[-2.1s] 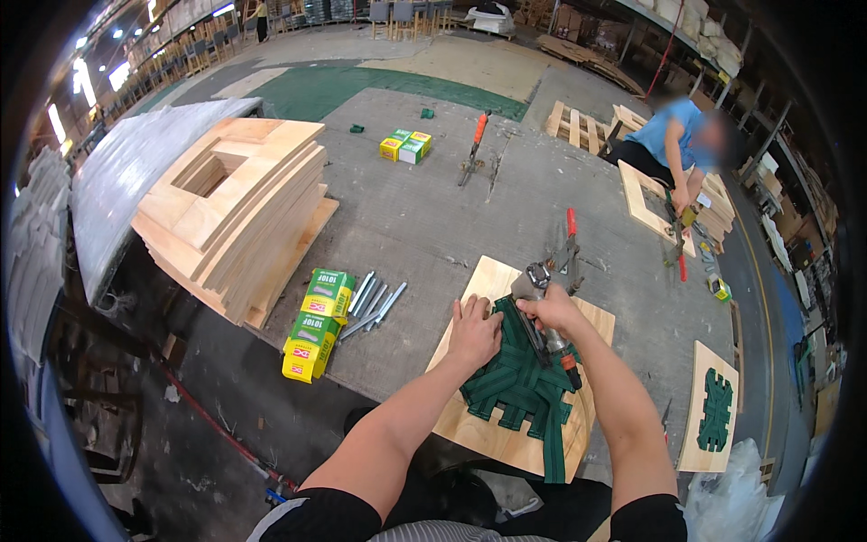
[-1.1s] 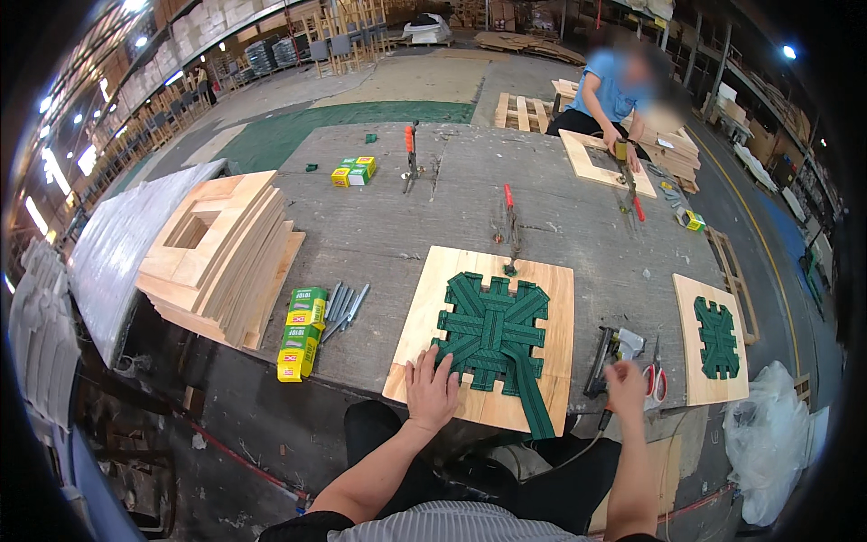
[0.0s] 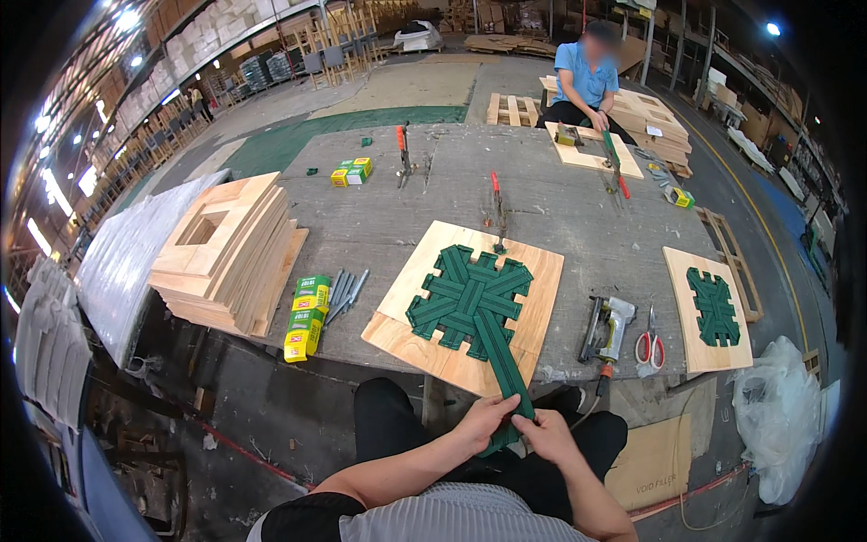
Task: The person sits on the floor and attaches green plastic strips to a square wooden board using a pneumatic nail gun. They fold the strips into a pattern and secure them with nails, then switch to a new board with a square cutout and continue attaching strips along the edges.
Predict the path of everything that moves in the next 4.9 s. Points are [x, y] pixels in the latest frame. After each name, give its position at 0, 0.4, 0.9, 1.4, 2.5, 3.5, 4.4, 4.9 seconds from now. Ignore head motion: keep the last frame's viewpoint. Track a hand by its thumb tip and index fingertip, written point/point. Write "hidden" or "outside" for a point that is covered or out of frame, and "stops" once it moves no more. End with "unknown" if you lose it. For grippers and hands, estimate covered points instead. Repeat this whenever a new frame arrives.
silver pneumatic nail gun: [608, 331] [608, 331] [608, 331] [608, 331] [608, 331] [617, 335] [530, 364] [524, 372]
long green strap: [511, 383] [516, 399] [509, 365] [515, 396] [510, 384] stops
left hand: [515, 392]/[523, 402] [534, 424]/[536, 435] [488, 354]/[487, 334] [486, 356]/[489, 339] [514, 429]/[512, 415] [528, 418]/[522, 408] [530, 417]/[531, 396] [530, 417]/[534, 397]
right hand: [517, 419]/[517, 426] [505, 351]/[491, 365] [512, 374]/[506, 391] [525, 429]/[520, 449] [516, 420]/[517, 429] [610, 331]/[622, 338] [518, 366]/[525, 360] [511, 376]/[518, 368]

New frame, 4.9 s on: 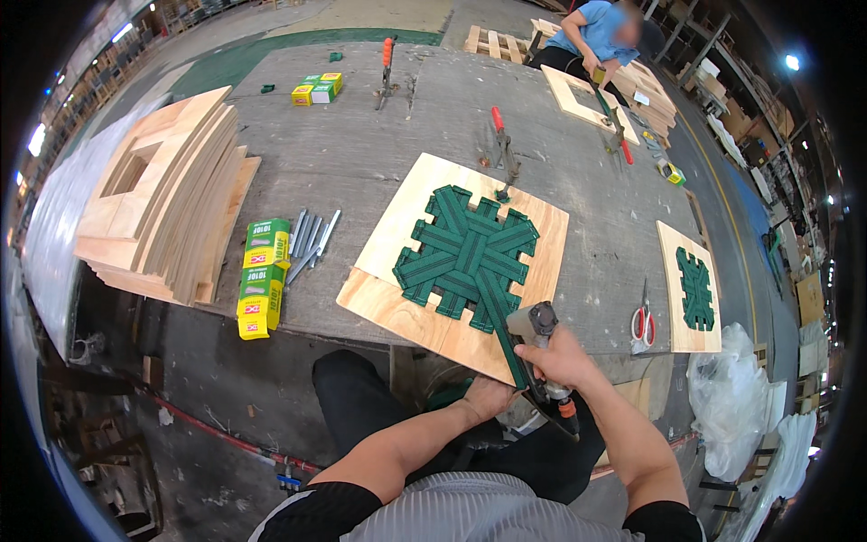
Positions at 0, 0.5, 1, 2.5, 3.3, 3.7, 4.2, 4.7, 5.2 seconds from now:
silver pneumatic nail gun: [539, 351] [535, 357] [574, 352] [536, 358] [605, 303] stops
red-handled scissors: [643, 317] [643, 317] [643, 317] [643, 317] [649, 314] [643, 313] [549, 322] [530, 322] [533, 308]
long green strap: [512, 355] [513, 360] [506, 349] [476, 326] [473, 308] [466, 325] [477, 333] [476, 335] [464, 334]
left hand: [525, 389]/[528, 367] [523, 389]/[521, 370] [517, 339]/[521, 349] [495, 274]/[500, 288] [487, 267]/[486, 291] [486, 282]/[478, 293] [495, 286]/[497, 303] [496, 288]/[497, 304] [474, 301]/[479, 293]
right hand: [519, 352]/[524, 341] [515, 356]/[520, 345] [558, 343]/[559, 335] [516, 349]/[522, 341] [630, 308]/[640, 307] [638, 329]/[648, 302] [553, 341]/[552, 314] [541, 332]/[535, 314] [547, 325]/[549, 300]

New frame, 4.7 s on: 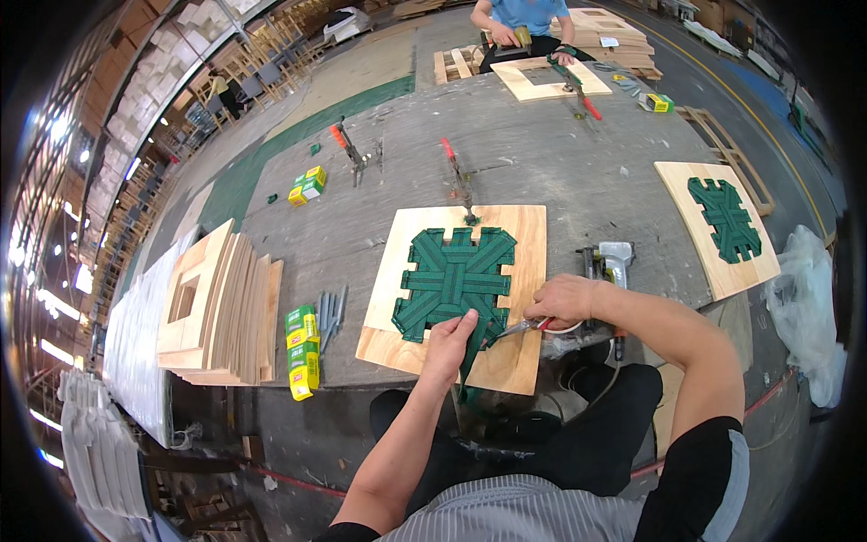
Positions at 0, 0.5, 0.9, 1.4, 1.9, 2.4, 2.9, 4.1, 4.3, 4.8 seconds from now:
red-handled scissors: [530, 327] [522, 315] [667, 273] [669, 280] stops
wooden board with woven green straps: [455, 287] [455, 287] [455, 287] [455, 287] [455, 287] [455, 287] [455, 287] [549, 275] [568, 281] [712, 244]
long green strap: [470, 355] [445, 362] [472, 432] [452, 353] [459, 338] [458, 336] [458, 357] [493, 428] [506, 447] [506, 447]
red-handled toggle clamp: [458, 175] [458, 175] [458, 175] [458, 175] [467, 185] [456, 163] [449, 152] stops
left hand: [473, 309]/[485, 321] [443, 329]/[453, 320] [482, 422]/[491, 411] [476, 284]/[470, 281] [480, 298]/[477, 289] [480, 297]/[478, 288] [476, 284]/[475, 275] [507, 369]/[523, 361] [528, 392]/[544, 383] [456, 397]/[468, 390]
right hand: [544, 333]/[532, 317] [540, 325]/[534, 301] [664, 280]/[673, 264] [541, 221]/[543, 207] [436, 140]/[445, 148] [418, 106]/[425, 121] [536, 309]/[538, 320] [612, 330]/[601, 315] [588, 345]/[589, 327] [715, 312]/[713, 298]

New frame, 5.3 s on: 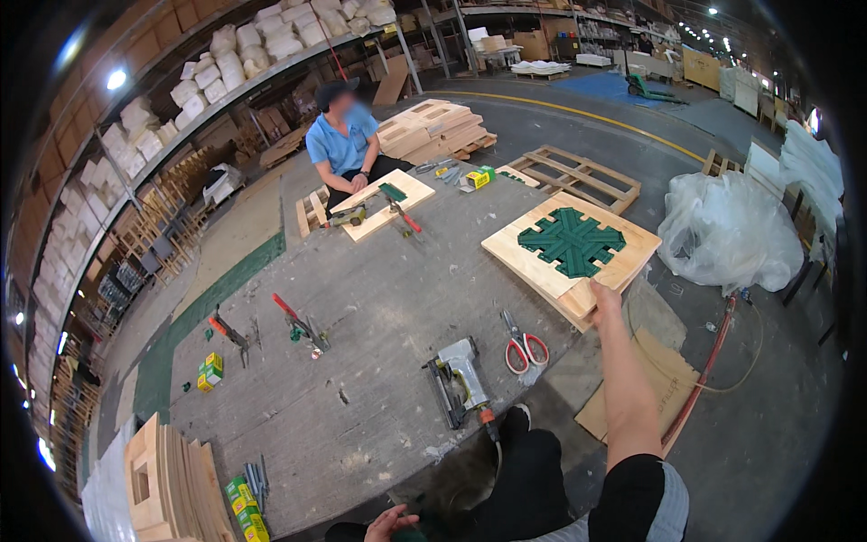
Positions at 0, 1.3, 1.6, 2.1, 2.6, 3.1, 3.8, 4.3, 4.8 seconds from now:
long green strap: [410, 534] [339, 521] [328, 508] [333, 516] outside [413, 540] [437, 524] [445, 520] outside
wooden board with square cutout: [142, 481] [142, 481] [142, 483] [169, 502] [236, 505] [335, 462] [370, 440] [372, 436] [376, 436]
left hand: [391, 513]/[403, 508] [181, 474]/[159, 467] [172, 478]/[148, 474] [218, 530]/[192, 501] outside/[287, 536] [372, 538]/[370, 506] unknown
right hand: [589, 279]/[590, 279] [346, 482]/[346, 472] [349, 484]/[349, 476] [343, 473]/[336, 467] [309, 499]/[309, 503] [415, 490]/[408, 492] [440, 467]/[434, 469] [441, 465]/[438, 470] [377, 528]/[376, 527]

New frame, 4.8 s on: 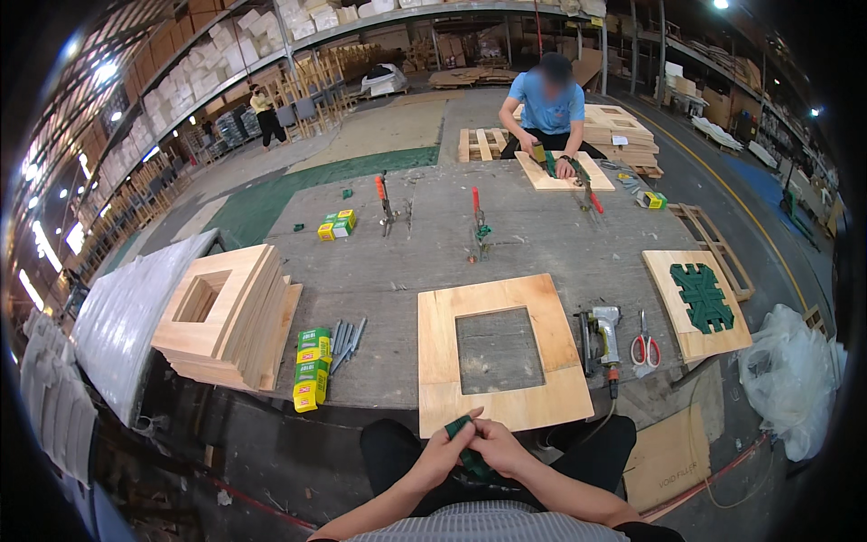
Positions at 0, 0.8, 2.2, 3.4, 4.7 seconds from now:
long green strap: [467, 447] [436, 418] [436, 413] [462, 392] [483, 415]
left hand: [467, 426]/[477, 421] [428, 372]/[425, 354] [425, 363]/[420, 345] [471, 346]/[483, 332] [477, 397]/[478, 396]
right hand: [460, 436]/[454, 435] [463, 195]/[471, 179] [495, 441]/[496, 401] [464, 420]/[467, 415] [493, 398]/[492, 390]

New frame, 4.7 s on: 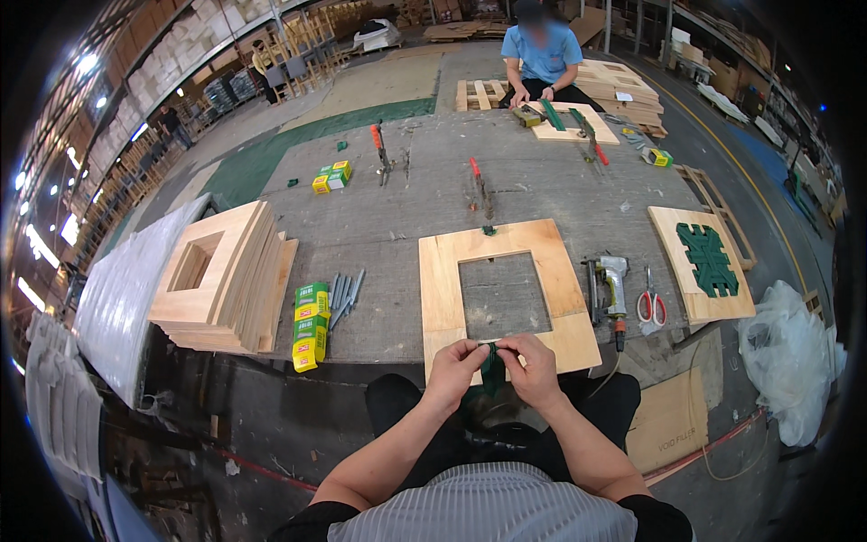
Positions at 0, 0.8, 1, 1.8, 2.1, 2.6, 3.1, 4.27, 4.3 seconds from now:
silver pneumatic nail gun: [610, 290] [610, 290] [610, 290] [610, 290] [610, 290] [610, 290] [610, 290] [612, 269] [604, 265]
long green strap: [493, 369] [492, 366] [492, 365] [480, 303] [479, 303] [480, 302] [483, 324] stops
left hand: [487, 349]/[487, 348] [486, 349]/[484, 342] [488, 345]/[485, 339] [501, 365]/[497, 341] [505, 369]/[501, 347] [503, 362]/[504, 341] [472, 277]/[467, 259] stops
right hand: [504, 351]/[503, 343] [502, 344]/[501, 338] [501, 341]/[501, 336] [474, 254]/[475, 252] [473, 255]/[475, 253] [472, 256]/[475, 253] [468, 256]/[472, 253] [604, 255]/[613, 255] [596, 247]/[604, 251]

